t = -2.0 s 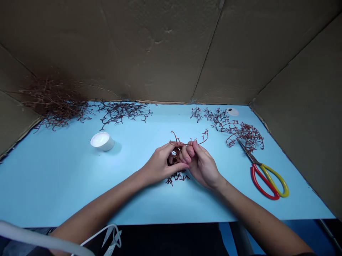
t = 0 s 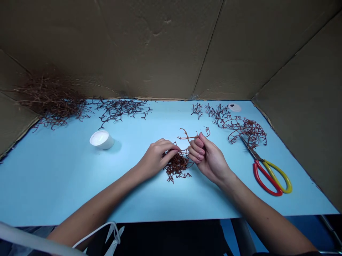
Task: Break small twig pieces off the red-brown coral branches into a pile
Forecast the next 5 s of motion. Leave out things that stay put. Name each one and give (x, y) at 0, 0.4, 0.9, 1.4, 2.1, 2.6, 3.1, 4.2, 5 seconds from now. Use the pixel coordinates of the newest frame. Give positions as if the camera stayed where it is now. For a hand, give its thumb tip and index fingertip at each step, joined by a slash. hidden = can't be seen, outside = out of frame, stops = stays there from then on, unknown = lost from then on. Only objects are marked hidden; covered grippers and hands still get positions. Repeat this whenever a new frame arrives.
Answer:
sparse red-brown coral branch: (194, 139) (190, 142) (188, 150) (197, 137) (194, 140) (204, 134) (199, 136) (196, 136) outside
left hand: (177, 151)/(181, 153) (186, 160)/(184, 154) (182, 166)/(177, 174) (180, 162)/(172, 163) (189, 162)/(180, 171) (162, 139)/(155, 155) (180, 155)/(180, 150) (182, 147)/(197, 141) outside
right hand: (197, 131)/(202, 147) (193, 134)/(198, 151) (189, 139)/(197, 155) (203, 127)/(206, 145) (198, 132)/(204, 151) (215, 122)/(219, 140) (207, 128)/(195, 137) (188, 147)/(184, 150) (238, 125)/(235, 120)

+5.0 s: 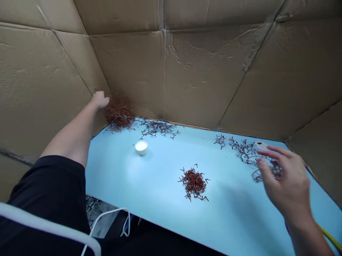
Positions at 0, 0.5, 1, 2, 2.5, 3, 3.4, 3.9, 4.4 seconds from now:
long red-brown coral branch: (270, 170) (270, 170) (278, 171) (224, 129) (240, 164) (277, 170) (245, 154) (216, 155) (193, 164)
arched red-brown coral branch: (267, 167) (267, 167) (267, 167) (255, 168) (265, 169) (274, 167) (238, 161) (229, 163) (229, 163)
curved red-brown coral branch: (289, 178) (289, 178) (288, 180) (275, 173) (304, 165) (330, 156) (318, 172) (276, 188) (276, 188)
right hand: (259, 159)/(257, 155) (294, 175)/(302, 164) (280, 170)/(272, 164) (265, 154)/(269, 160) (314, 146)/(298, 156) outside/(336, 160) outside/(340, 179) (242, 169)/(229, 164) (190, 167)/(194, 178)

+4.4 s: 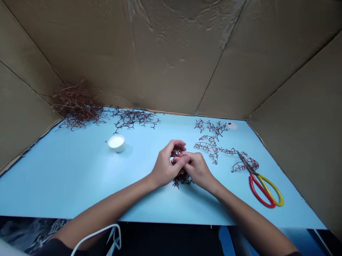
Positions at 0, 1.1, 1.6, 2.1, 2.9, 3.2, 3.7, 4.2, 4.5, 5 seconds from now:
long red-brown coral branch: (178, 154) (191, 174) (189, 167) (185, 162) (182, 156) (183, 160) (185, 157) (193, 169) (203, 173) (203, 167)
left hand: (186, 153)/(182, 146) (185, 163)/(167, 169) (185, 159)/(172, 165) (185, 155)/(171, 166) (183, 148)/(170, 162) (183, 149)/(171, 163) (185, 149)/(187, 155) (187, 157)/(186, 160) (187, 165)/(182, 170) (179, 147)/(172, 160)
right hand: (174, 158)/(179, 168) (183, 169)/(193, 178) (186, 164)/(188, 170) (253, 238)/(254, 255) (221, 240)/(211, 231) (201, 217)/(192, 214) (198, 160)/(196, 157) (188, 156)/(185, 156) (190, 164)/(197, 174) (198, 160)/(203, 169)

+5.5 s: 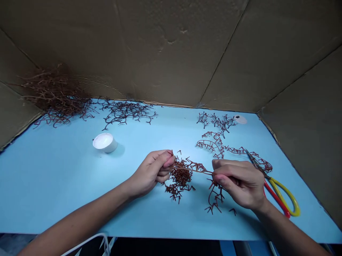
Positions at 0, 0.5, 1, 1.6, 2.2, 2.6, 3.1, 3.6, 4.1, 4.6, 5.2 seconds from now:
long red-brown coral branch: (207, 175) (195, 159) (199, 167) (202, 167) (193, 169) (209, 198) (223, 167) (210, 162) (211, 168) (220, 176) (210, 175)
left hand: (174, 151)/(163, 167) (185, 158)/(177, 175) (182, 166)/(168, 181) (181, 169)/(184, 163) (193, 171)/(186, 173) (197, 192)/(190, 207) (178, 172)/(170, 179) (174, 164)/(176, 160) (204, 153)/(199, 154) (214, 155)/(212, 162) (197, 162)/(192, 163)
right hand: (213, 176)/(215, 186) (186, 168)/(188, 162) (197, 184)/(194, 193) (201, 153)/(196, 153) (192, 168)/(187, 170) (205, 200)/(200, 199) (225, 159)/(221, 162) (216, 148)/(212, 148) (212, 153)/(205, 153) (222, 150)/(215, 151) (195, 165)/(195, 162)

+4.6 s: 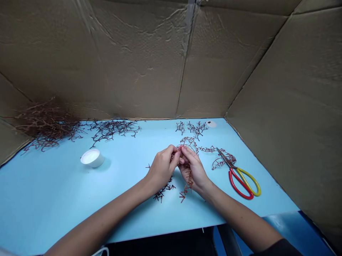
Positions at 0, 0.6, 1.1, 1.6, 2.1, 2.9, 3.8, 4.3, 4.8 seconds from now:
long red-brown coral branch: (186, 168) (178, 169) (172, 167) (169, 177) (173, 174) (176, 167) (183, 170) (183, 161) (181, 168)
left hand: (181, 153)/(180, 159) (168, 160)/(166, 162) (165, 164)/(165, 168) (167, 166)/(164, 181) (163, 158)/(160, 177) (169, 165)/(166, 158) (151, 151)/(156, 160) (165, 165)/(169, 161) (166, 167)/(160, 173)
right hand: (182, 147)/(181, 149) (165, 162)/(167, 160) (165, 168)/(164, 176) (162, 170)/(166, 182) (171, 160)/(171, 172) (169, 166)/(167, 163) (171, 165)/(171, 170) (170, 158)/(175, 163) (167, 167)/(170, 172)

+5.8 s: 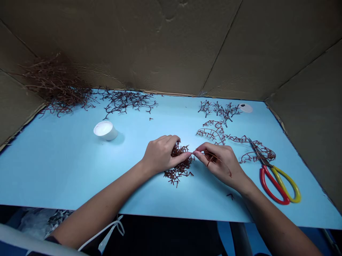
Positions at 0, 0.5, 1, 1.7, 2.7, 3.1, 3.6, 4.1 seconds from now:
long red-brown coral branch: (209, 158) (213, 159) (217, 148) (217, 139) (179, 142) (170, 136) (159, 145) (162, 150)
left hand: (191, 153)/(180, 145) (182, 142)/(182, 154) (183, 156)/(183, 152) (174, 139)/(176, 139) (188, 147)/(187, 136) (178, 130)/(174, 131) (169, 135)/(165, 142) (179, 140)/(167, 154)
right hand: (193, 152)/(196, 157) (196, 155)/(200, 161) (204, 144)/(207, 149) (227, 124)/(211, 126) (176, 120)/(173, 125) (171, 130)/(174, 126) (162, 145)/(165, 161) (175, 161)/(185, 173)

